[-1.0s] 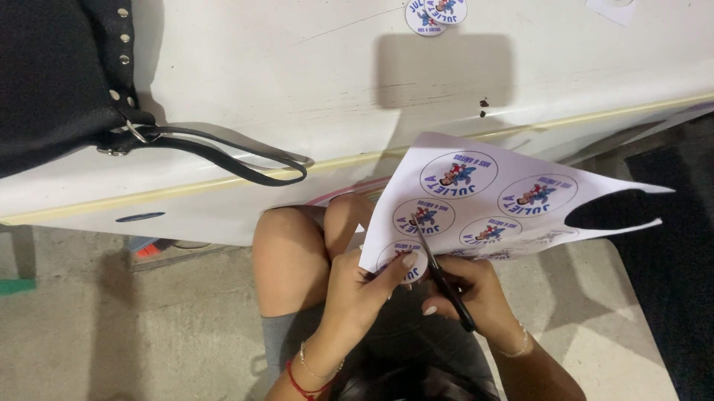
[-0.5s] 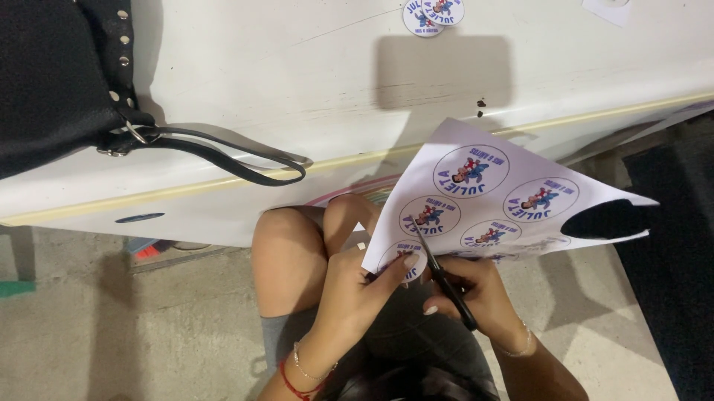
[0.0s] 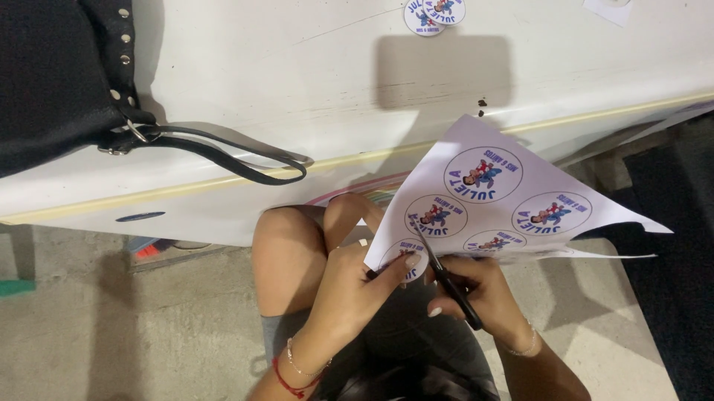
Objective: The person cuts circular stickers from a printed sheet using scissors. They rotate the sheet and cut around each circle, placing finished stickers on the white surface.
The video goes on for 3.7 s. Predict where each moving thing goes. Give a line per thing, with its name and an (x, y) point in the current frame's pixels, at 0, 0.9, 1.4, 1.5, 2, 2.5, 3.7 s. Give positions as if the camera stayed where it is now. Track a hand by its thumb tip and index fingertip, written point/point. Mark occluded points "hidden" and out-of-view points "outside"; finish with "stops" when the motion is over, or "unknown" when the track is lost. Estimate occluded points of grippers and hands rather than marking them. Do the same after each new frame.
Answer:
printed sticker sheet: (480, 205) (478, 214) (479, 216) (481, 217) (480, 219) (472, 217) (470, 234)
left hand: (412, 259)/(383, 282) (415, 260)/(401, 286) (417, 260)/(404, 280) (417, 259)/(408, 272) (411, 258)/(402, 264) (420, 262)/(405, 284) (415, 262)/(398, 285)
right hand: (427, 308)/(431, 290) (427, 308)/(434, 289) (425, 307)/(435, 288) (427, 308)/(432, 287) (426, 309)/(435, 290) (436, 312)/(447, 296) (431, 312)/(445, 296)

